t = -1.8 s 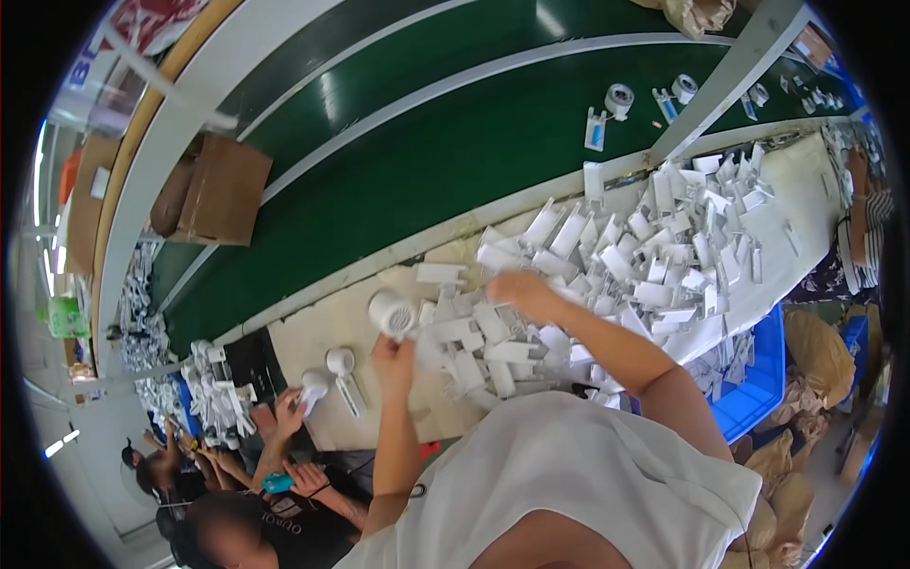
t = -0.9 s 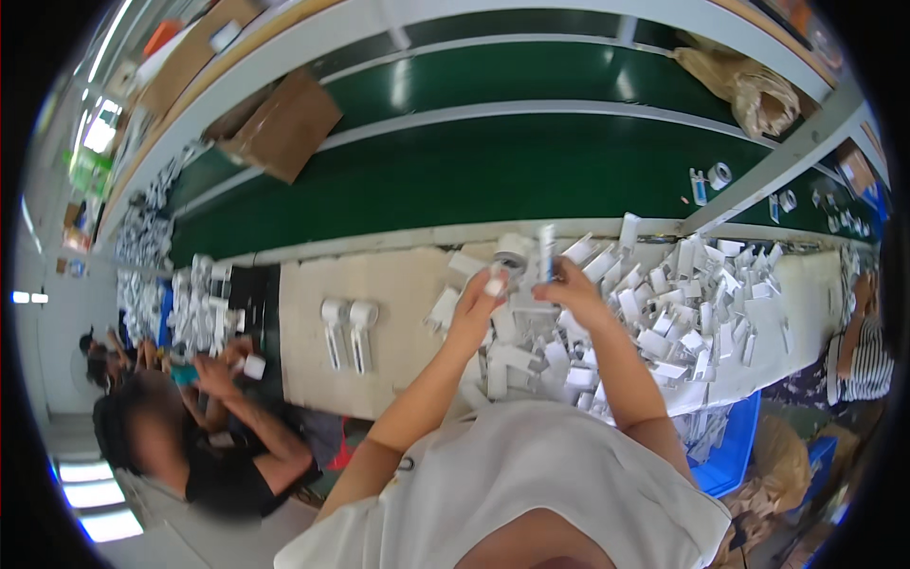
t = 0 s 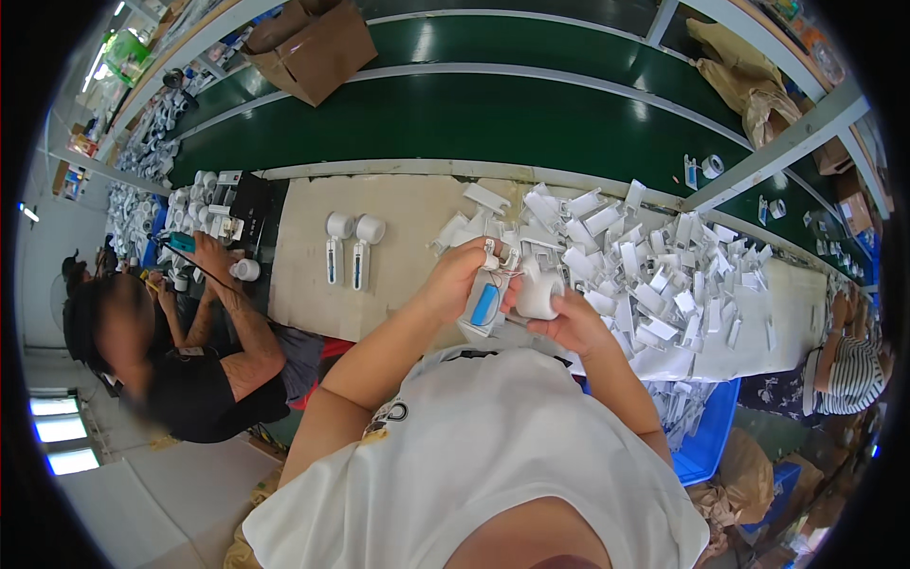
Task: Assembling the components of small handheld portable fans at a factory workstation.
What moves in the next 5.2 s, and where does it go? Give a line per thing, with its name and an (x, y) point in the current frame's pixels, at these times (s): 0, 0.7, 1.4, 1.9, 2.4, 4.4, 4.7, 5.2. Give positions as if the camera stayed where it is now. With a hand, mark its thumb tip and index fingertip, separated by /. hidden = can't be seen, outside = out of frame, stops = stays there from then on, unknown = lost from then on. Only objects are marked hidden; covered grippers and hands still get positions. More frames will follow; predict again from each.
white handheld fan: (509, 294) (545, 286) (518, 271) (490, 258) (489, 254) (371, 255) stops
white handheld fan: (702, 169) (702, 169) (702, 169) (702, 169) (702, 169) (648, 145) (632, 150) (524, 266)
white plastic handle cover: hidden hidden hidden (573, 266) (515, 278) hidden hidden hidden
left hand: (487, 254)/(510, 255) (531, 302)/(525, 287) (515, 273)/(521, 274) (490, 257)/(504, 253) (484, 251)/(496, 246) (370, 267)/(364, 256) (403, 257)/(395, 240) (518, 248)/(520, 245)
right hand: (554, 306)/(530, 270) (596, 285)/(587, 265) (558, 254)/(555, 246) (555, 290)/(565, 254) (504, 288)/(507, 265) (639, 160)/(640, 154) (630, 156)/(633, 157) (529, 253)/(531, 263)

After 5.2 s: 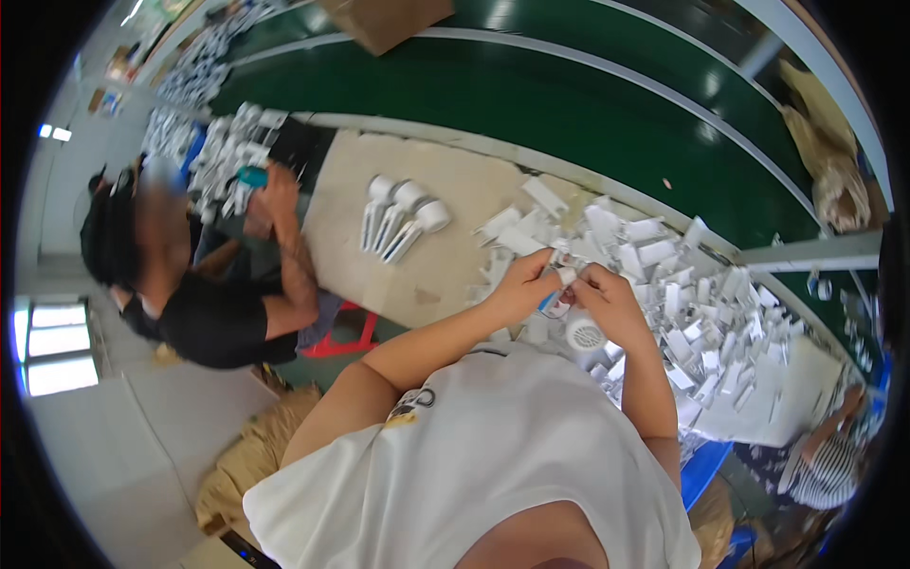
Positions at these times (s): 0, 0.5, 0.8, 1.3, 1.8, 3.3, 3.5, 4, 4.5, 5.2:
white handheld fan: (375, 205) (375, 205) (375, 205) (375, 205) (375, 205) (375, 205) (375, 205) (375, 205) (375, 205) (350, 182)
white handheld fan: (398, 211) (398, 211) (398, 211) (398, 211) (398, 211) (398, 211) (398, 211) (398, 211) (398, 211) (373, 182)
white handheld fan: (417, 228) (417, 228) (417, 228) (417, 228) (417, 228) (417, 228) (417, 228) (417, 228) (417, 228) (392, 195)
white handheld fan: (570, 310) (536, 325) (562, 319) (568, 334) (527, 297) (506, 299) (505, 294) (500, 282) (496, 272) (391, 213)
white plastic handle cover: hidden hidden hidden hidden (614, 343) (544, 315) (548, 310) (531, 302) (528, 300) hidden
left hand: (566, 276)/(569, 272) (521, 300)/(535, 295) (539, 321)/(542, 310) (545, 342)/(543, 316) (507, 282)/(526, 281) (496, 280)/(520, 257) (489, 271)/(516, 253) (503, 272)/(510, 253) (508, 272)/(515, 255) (395, 229)/(391, 215)
right hand: (576, 283)/(576, 292) (583, 332)/(575, 293) (595, 333)/(582, 307) (584, 341)/(568, 291) (603, 354)/(623, 324) (545, 342)/(553, 307) (548, 340)/(554, 305) (556, 321)/(581, 285) (522, 319)/(533, 306) (515, 337)/(521, 323)

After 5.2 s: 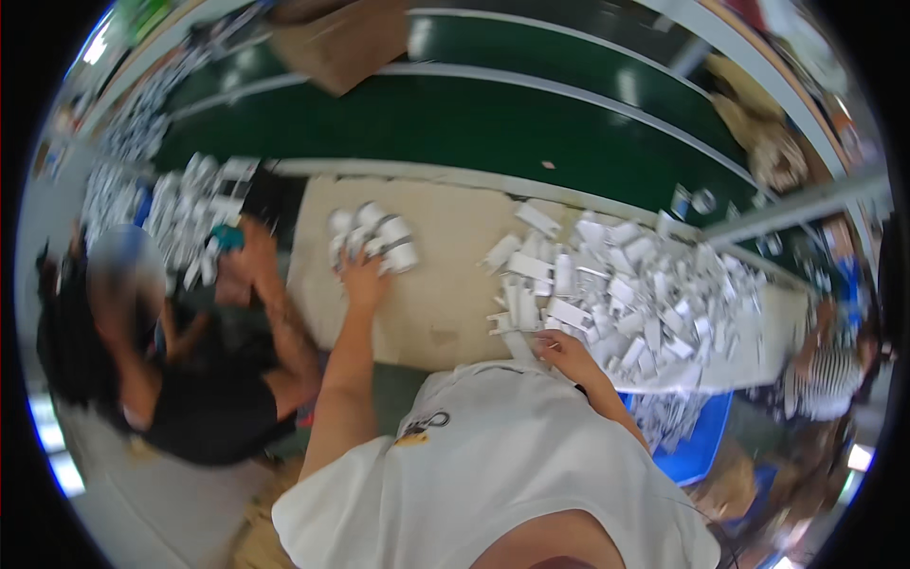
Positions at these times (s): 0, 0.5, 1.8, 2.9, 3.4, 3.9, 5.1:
white handheld fan: (340, 230) (291, 208) (304, 223) stops
white handheld fan: (363, 228) (311, 214) (320, 225) stops
white handheld fan: (382, 239) (317, 233) (347, 250) stops
white handheld fan: (392, 257) (320, 238) (334, 249) stops
white handheld fan: (692, 202) (692, 202) (570, 294) (559, 311) (568, 313) stops
white plastic handle cover: (523, 339) (619, 290) hidden hidden hidden hidden hidden
left hand: (385, 274)/(379, 260) (314, 260)/(305, 236) (558, 279)/(560, 271) (550, 325)/(564, 292) (562, 328)/(575, 287) (567, 337)/(584, 298) (574, 328)/(575, 296)
right hand: (540, 351)/(538, 337) (620, 289)/(621, 282) (558, 317)/(561, 291) (597, 310)/(604, 305) (590, 320)/(598, 316) (590, 331)/(597, 330) (584, 327)/(591, 321)

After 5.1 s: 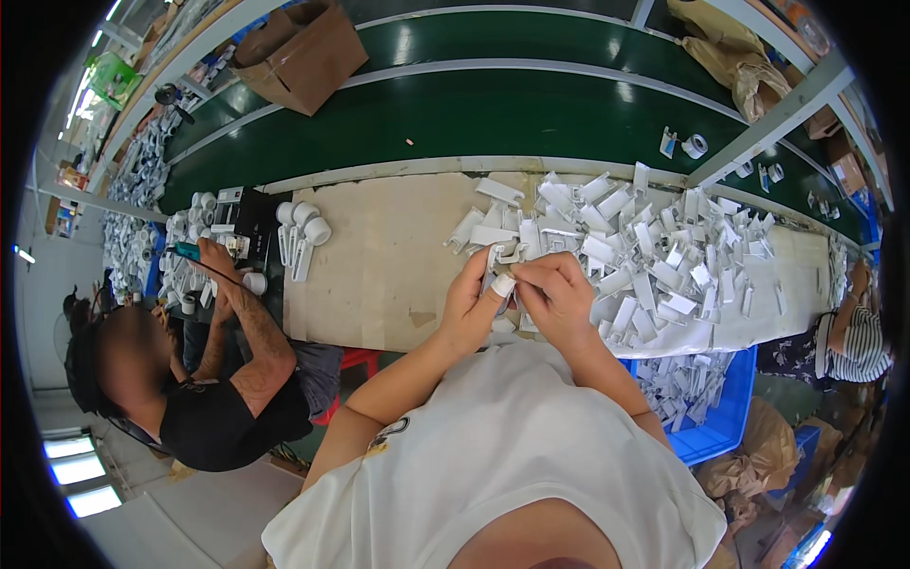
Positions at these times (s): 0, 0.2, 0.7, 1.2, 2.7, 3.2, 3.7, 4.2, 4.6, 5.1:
white handheld fan: (505, 270) (506, 271) (506, 272) (504, 279) (526, 267) (462, 249) (457, 254) (463, 254) (458, 249) (473, 248)
white plastic handle cover: hidden hidden hidden hidden hidden (527, 282) (540, 270) (537, 264) (536, 281) (501, 267)
left hand: (504, 279)/(508, 248) (503, 278)/(509, 247) (505, 276)/(508, 248) (479, 242)/(509, 241) (515, 295)/(511, 275) (454, 249)/(474, 245) (453, 255)/(464, 242) (459, 255)/(470, 242) (451, 251)/(463, 238) (471, 250)/(475, 237)
right hand: (521, 278)/(519, 269) (522, 277)/(521, 268) (519, 278)/(519, 269) (513, 308)/(523, 241) (545, 272)/(521, 231) (527, 286)/(534, 274) (563, 292)/(555, 283) (534, 286)/(540, 269) (543, 299)/(544, 274) (497, 277)/(500, 223)

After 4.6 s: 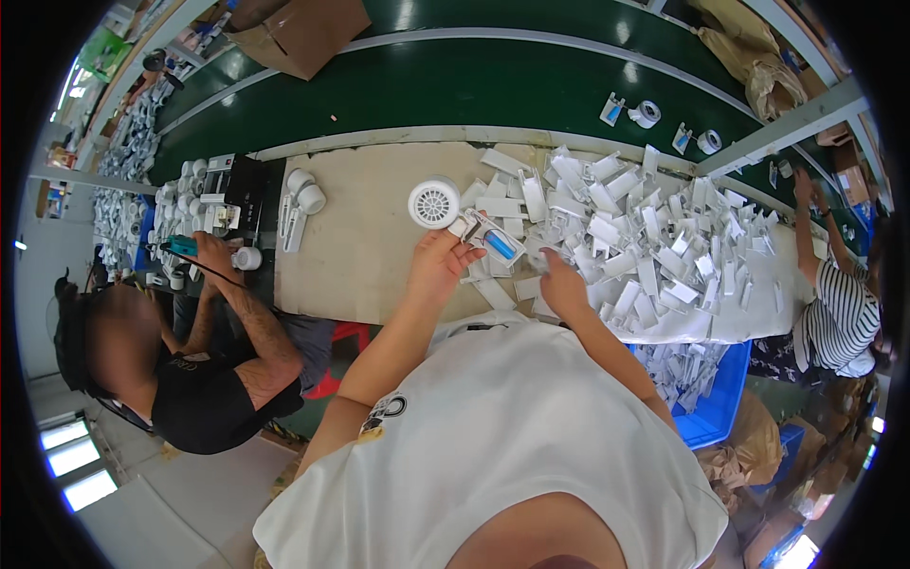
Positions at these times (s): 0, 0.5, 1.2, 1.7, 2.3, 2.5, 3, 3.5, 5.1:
white handheld fan: (462, 223) (480, 224) (460, 194) (337, 218) (325, 224) stops
white handheld fan: (630, 112) (630, 112) (630, 112) (630, 112) (557, 129) (519, 182) (525, 244) (547, 240) (476, 221)
white plastic handle cover: (539, 259) (510, 245) (505, 220) hidden hidden hidden hidden hidden hidden
left hand: (454, 226)/(467, 212) (476, 226)/(481, 212) (467, 200)/(468, 177) (338, 230)/(330, 220) (457, 189)/(455, 171) (506, 203)/(507, 183) (493, 227)/(506, 214) (523, 256)/(522, 242) (469, 222)/(478, 214)
right hand: (545, 277)/(547, 252) (504, 255)/(512, 199) (515, 235)/(526, 240) (586, 147)/(587, 122) (577, 150)/(557, 123) (558, 199)/(533, 165) (568, 260)/(568, 208) (598, 239)/(582, 210) (580, 215)/(569, 201)

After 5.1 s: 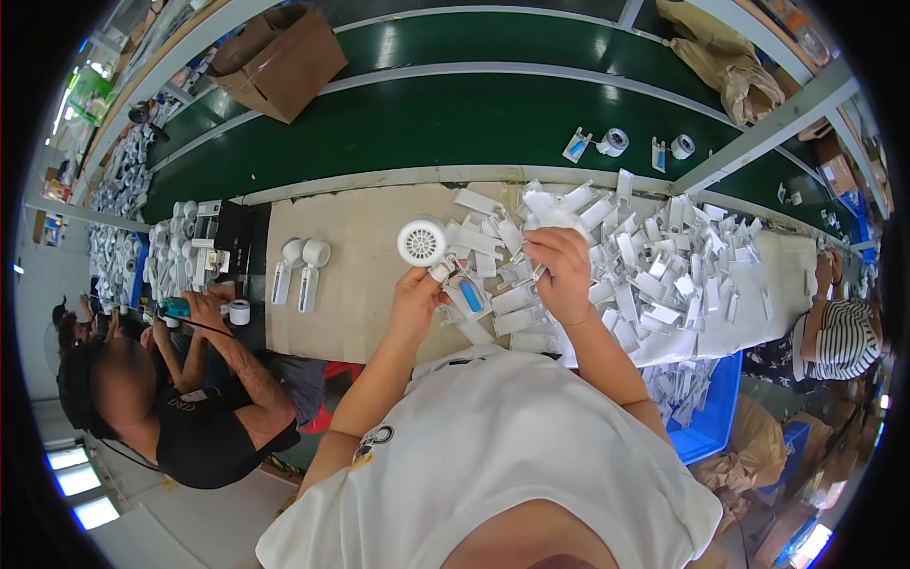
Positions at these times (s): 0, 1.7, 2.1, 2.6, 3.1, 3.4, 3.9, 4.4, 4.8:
white handheld fan: (444, 267) (483, 286) (412, 286) (467, 259) (450, 267) (453, 274) (457, 271) (439, 253) (426, 227)
white plastic handle cover: hidden hidden (591, 296) (556, 276) (491, 288) (482, 297) (482, 287) (478, 273) (457, 259)
left hand: (440, 267)/(449, 258) (476, 279)/(484, 271) (402, 283)/(411, 276) (460, 266)/(469, 256) (448, 266)/(458, 253) (455, 275)/(458, 256) (458, 269)/(464, 256) (444, 256)/(447, 238) (429, 237)/(429, 223)
right hand: (546, 256)/(531, 245) (564, 463)/(569, 461) (591, 308)/(586, 291) (547, 289)/(561, 255) (486, 302)/(486, 256) (478, 310)/(474, 267) (480, 298)/(481, 252) (489, 284)/(487, 277) (459, 287)/(480, 282)

